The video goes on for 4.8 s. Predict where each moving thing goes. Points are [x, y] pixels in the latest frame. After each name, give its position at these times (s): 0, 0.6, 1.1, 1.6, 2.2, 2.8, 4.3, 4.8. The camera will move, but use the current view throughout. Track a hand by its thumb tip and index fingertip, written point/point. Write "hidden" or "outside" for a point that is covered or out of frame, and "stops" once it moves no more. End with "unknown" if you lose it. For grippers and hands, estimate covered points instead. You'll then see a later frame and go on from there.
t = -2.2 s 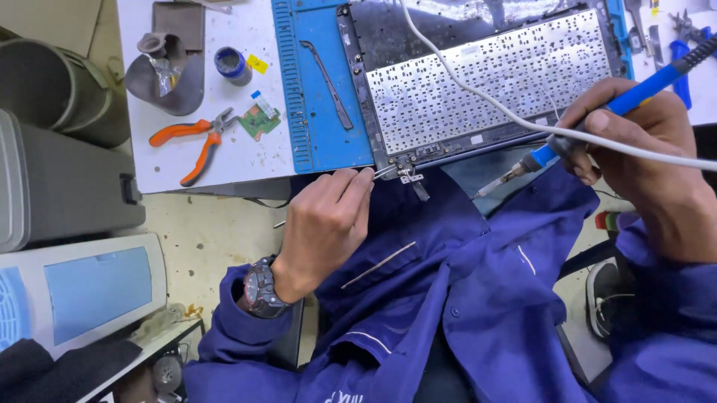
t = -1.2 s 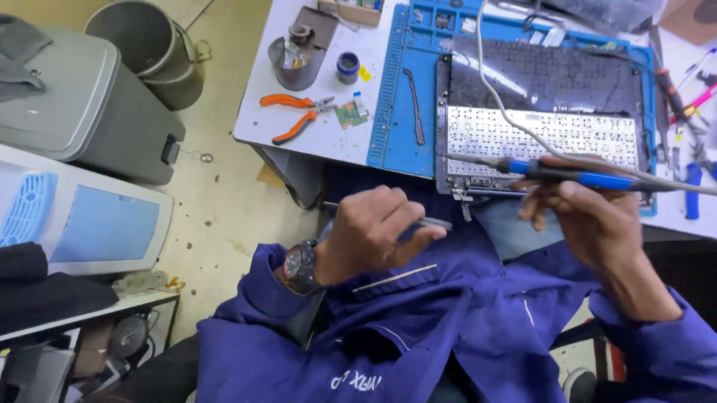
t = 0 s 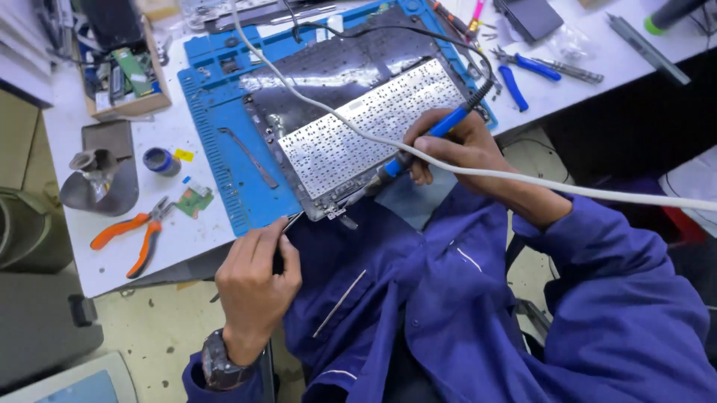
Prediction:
blue soldering iron: [423, 143] [439, 132] [431, 138] [416, 145] [382, 143] [373, 146] [361, 145] [367, 141]
metal tweezers: [261, 254] [281, 249] [283, 247] [284, 245] [280, 243] stops
left hand: [280, 237]/[285, 220] [296, 244]/[304, 221] [289, 242]/[304, 215] [288, 237]/[303, 213] [299, 227]/[301, 213] [298, 222]/[299, 213] [291, 225]/[295, 216] [291, 224]/[296, 216]
right hand: [415, 142]/[404, 147] [433, 134]/[422, 134] [425, 142]/[415, 139] [411, 143]/[402, 141] [368, 140]/[372, 138] [355, 145]/[358, 148] [342, 143]/[355, 143] [352, 143]/[361, 136]

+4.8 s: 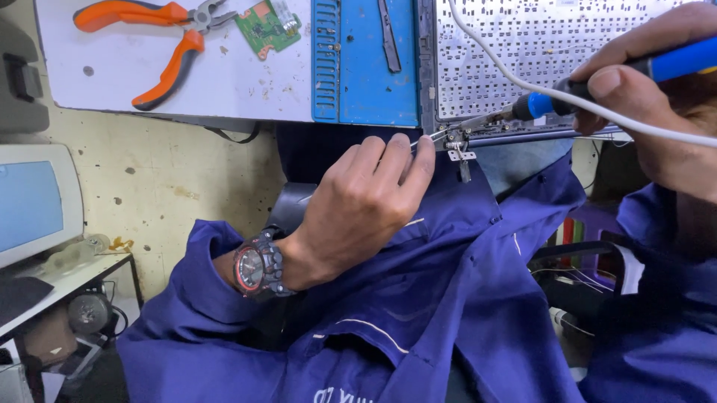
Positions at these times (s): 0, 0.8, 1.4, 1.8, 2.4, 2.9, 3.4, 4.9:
blue soldering iron: [599, 85] [592, 87] [592, 89] [603, 89] [645, 85] [666, 89] [670, 94] [648, 91]
left hand: [412, 151]/[422, 141] [415, 149]/[420, 137] [416, 152]/[420, 139] [415, 152]/[419, 139] [416, 156]/[422, 137] [415, 156]/[421, 140] [416, 155]/[424, 137] [417, 143]/[425, 126]
right hand: [586, 79]/[577, 67] [589, 80]/[576, 71] [584, 76]/[574, 72] [607, 79]/[581, 84] [683, 56]/[659, 59] [676, 62]/[655, 67] [682, 68]/[659, 71] [659, 94]/[663, 76]

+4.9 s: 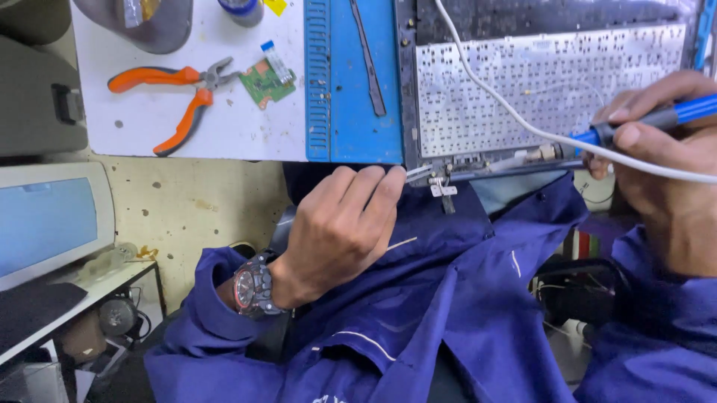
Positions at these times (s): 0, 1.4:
blue soldering iron: [611, 133] [571, 161]
metal tweezers: [364, 196] [357, 178]
left hand: [393, 185]/[400, 170] [402, 168]/[401, 161]
right hand: [617, 138]/[626, 118] [591, 173]/[566, 147]

